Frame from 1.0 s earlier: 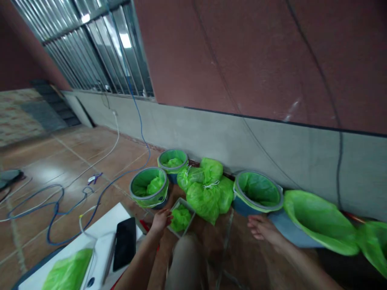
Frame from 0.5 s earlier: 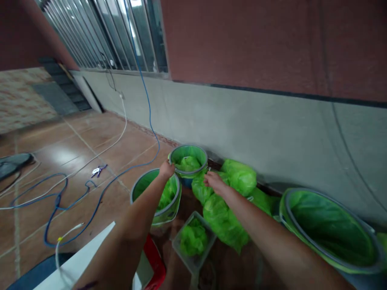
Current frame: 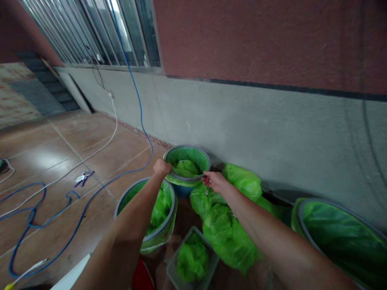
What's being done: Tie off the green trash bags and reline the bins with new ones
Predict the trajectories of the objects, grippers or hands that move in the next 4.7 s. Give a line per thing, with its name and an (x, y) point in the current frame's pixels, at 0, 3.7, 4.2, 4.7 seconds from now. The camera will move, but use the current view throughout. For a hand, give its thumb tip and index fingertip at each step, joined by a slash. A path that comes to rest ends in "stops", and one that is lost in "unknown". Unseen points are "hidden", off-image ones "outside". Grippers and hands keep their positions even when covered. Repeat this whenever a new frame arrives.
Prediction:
blue plastic bin: (186, 174) outside stops
green drawstring trash bag: (186, 166) outside outside outside
grey bin rim ring: (187, 163) outside stops
left hand: (168, 168)/(166, 166) (277, 269)/(270, 253) (280, 262)/(277, 253) unknown

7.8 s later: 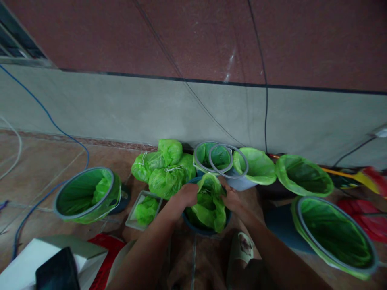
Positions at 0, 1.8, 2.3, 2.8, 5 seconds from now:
green drawstring trash bag: (207, 203) (206, 203) (206, 203) (214, 196) (208, 209)
left hand: (199, 201)/(198, 199) (189, 197)/(188, 196) (184, 189)/(184, 189) (184, 181)/(184, 183) unknown
right hand: (222, 195)/(222, 184) (221, 193)/(220, 191) (220, 182)/(222, 187) (252, 174)/(250, 176) (210, 200)/(207, 188)

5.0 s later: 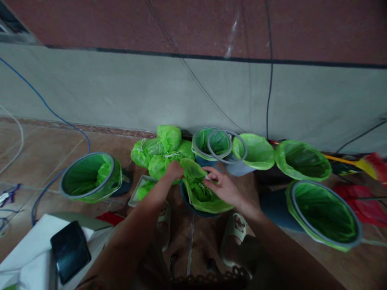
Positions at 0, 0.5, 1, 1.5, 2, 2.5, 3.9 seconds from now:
green drawstring trash bag: (203, 189) (202, 185) (203, 184) (205, 187) (211, 188) (208, 191) (205, 194)
right hand: (204, 182)/(202, 171) (198, 188)/(197, 188) (200, 189)/(199, 193) (215, 160)/(215, 170) (236, 148)/(231, 150) (223, 162)/(216, 163) (204, 177)/(203, 179)

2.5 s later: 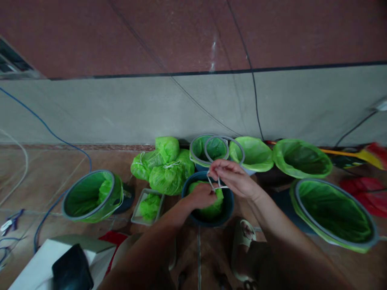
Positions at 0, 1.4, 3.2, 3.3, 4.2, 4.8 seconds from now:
left hand: (215, 193)/(220, 192) (202, 185)/(206, 183) (206, 177)/(203, 172) (206, 176)/(203, 172) (214, 181)/(210, 185) (204, 177)/(201, 177)
right hand: (216, 172)/(211, 172) (203, 186)/(203, 188) (207, 173)/(208, 176) unknown

